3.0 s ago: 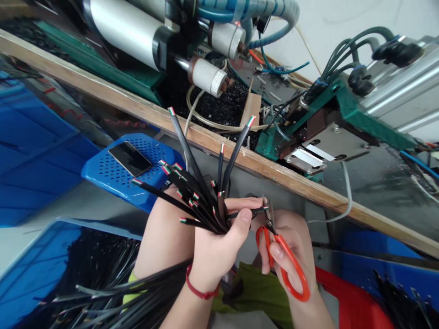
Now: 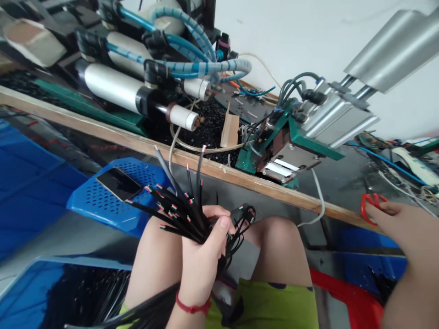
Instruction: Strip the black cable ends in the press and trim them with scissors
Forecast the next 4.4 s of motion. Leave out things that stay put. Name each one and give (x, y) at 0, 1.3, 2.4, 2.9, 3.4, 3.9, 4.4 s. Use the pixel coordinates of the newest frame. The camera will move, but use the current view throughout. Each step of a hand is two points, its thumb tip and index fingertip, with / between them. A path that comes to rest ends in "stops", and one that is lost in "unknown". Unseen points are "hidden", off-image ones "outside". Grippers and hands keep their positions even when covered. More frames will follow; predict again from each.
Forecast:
bundle of black cables: (192, 224) (236, 199) (238, 182) (235, 189) (213, 199) (195, 221) (189, 229)
left hand: (225, 213)/(226, 216) (268, 196)/(252, 213) (273, 181)/(251, 205) (262, 181)/(253, 208) (227, 191)/(227, 218) (222, 206)/(224, 207) (217, 213)/(222, 220)

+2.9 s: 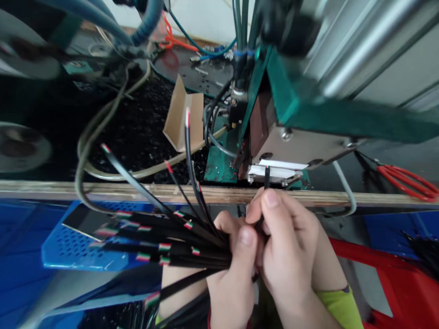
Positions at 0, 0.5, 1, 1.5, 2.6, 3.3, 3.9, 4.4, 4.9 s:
bundle of black cables: (195, 249) (147, 297) outside outside (168, 295) outside outside outside (192, 288)
left hand: (244, 219)/(241, 257) (173, 269)/(200, 290) (173, 301)/(193, 271) (161, 325)/(192, 299) outside/(196, 292) outside/(193, 293) (142, 312)/(176, 304) (207, 288)/(204, 272) (223, 276)/(230, 273)
right hand: (259, 191)/(247, 231) (250, 285)/(240, 327) outside (212, 316)/outside (229, 242)/(249, 264) (220, 319)/(214, 286) (241, 311)/(239, 314) (201, 327)/outside (402, 163)/(418, 176)

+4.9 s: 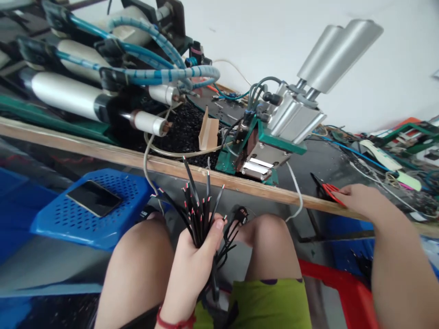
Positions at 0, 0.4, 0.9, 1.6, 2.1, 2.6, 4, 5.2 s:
bundle of black cables: (200, 227) (195, 232) (197, 236) (201, 236) (201, 235) (201, 236) (201, 235) (188, 229)
red-handled scissors: (332, 192) (334, 222) (258, 253) (262, 254) (259, 254) (259, 255) (258, 255) (325, 187)
left hand: (221, 216)/(222, 228) (222, 223)/(225, 233) (223, 225)/(227, 241) (225, 227)/(229, 242) (225, 227)/(224, 249) (225, 228)/(225, 248) (223, 228)/(223, 246) (216, 215)/(217, 220)
right hand: (336, 185)/(341, 191) (312, 206)/(322, 220) (236, 258)/(262, 261) (241, 251)/(267, 260) (239, 251)/(267, 263) (237, 255)/(264, 265) (235, 254)/(263, 271) (235, 235)/(237, 254)

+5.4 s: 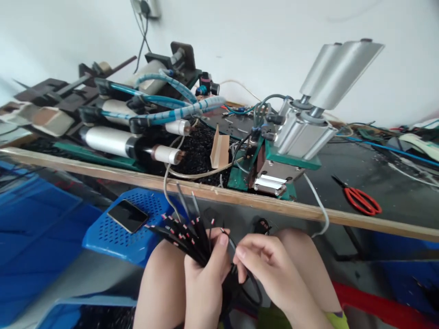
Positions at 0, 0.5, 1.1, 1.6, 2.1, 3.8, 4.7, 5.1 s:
bundle of black cables: (197, 247) (226, 234) (226, 224) (224, 227) (219, 223) (216, 249) (207, 258) (216, 254)
red-handled scissors: (359, 198) (359, 198) (359, 198) (359, 198) (359, 198) (359, 198) (358, 197) (316, 285)
left hand: (224, 231)/(222, 233) (252, 228)/(245, 236) (251, 221)/(247, 225) (242, 222)/(240, 215) (232, 216)/(239, 223) (248, 242)/(240, 236) (240, 254)/(243, 255) (242, 259)/(248, 271)
right hand: (227, 245)/(233, 272) (269, 191)/(270, 211) (268, 182)/(266, 203) (270, 180)/(267, 204) (262, 192)/(257, 210) (241, 255)/(235, 269) (349, 178)/(371, 197) (294, 276)/(315, 292)

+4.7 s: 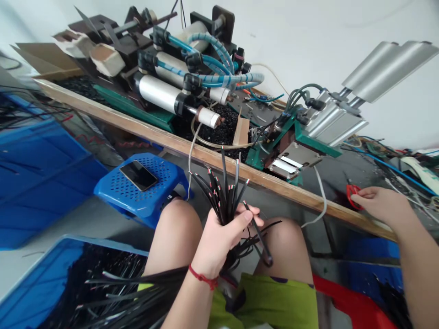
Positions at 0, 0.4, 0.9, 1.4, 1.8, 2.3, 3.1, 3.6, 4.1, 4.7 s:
bundle of black cables: (225, 208) (231, 208) (244, 221) (243, 223) (243, 222) (243, 222) (240, 222) (225, 216) hidden hidden
red-handled scissors: (353, 195) (305, 247) (293, 259) (293, 263) (290, 262) (290, 263) (309, 267) (354, 198) (354, 198) hidden
left hand: (257, 207)/(254, 212) (256, 213)/(257, 224) (257, 232)/(239, 239) (254, 234)/(238, 240) (255, 234)/(240, 243) (255, 235)/(240, 244) (252, 236)/(236, 243) (255, 220)/(253, 238) unknown
right hand: (349, 178)/(364, 196) (290, 237)/(304, 252) (269, 256)/(284, 272) (269, 252)/(285, 272) (267, 250)/(284, 275) (269, 253)/(284, 276) (293, 260)/(310, 282) (327, 215)/(320, 216) unknown

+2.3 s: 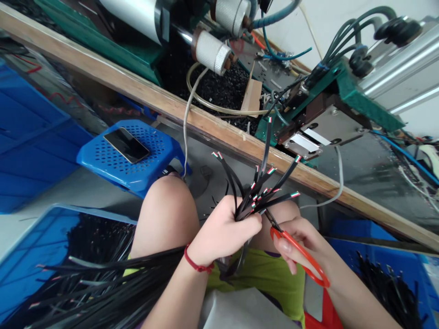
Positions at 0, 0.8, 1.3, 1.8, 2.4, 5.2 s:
bundle of black cables: (246, 206) (242, 206) (226, 199) hidden hidden hidden
red-handled scissors: (296, 250) (316, 255) (363, 180) stops
left hand: (259, 221)/(242, 231) (255, 221)/(237, 228) (265, 207)/(259, 226) unknown
right hand: (273, 240)/(285, 260) (300, 249)/(311, 267) (345, 202)/(332, 202) unknown

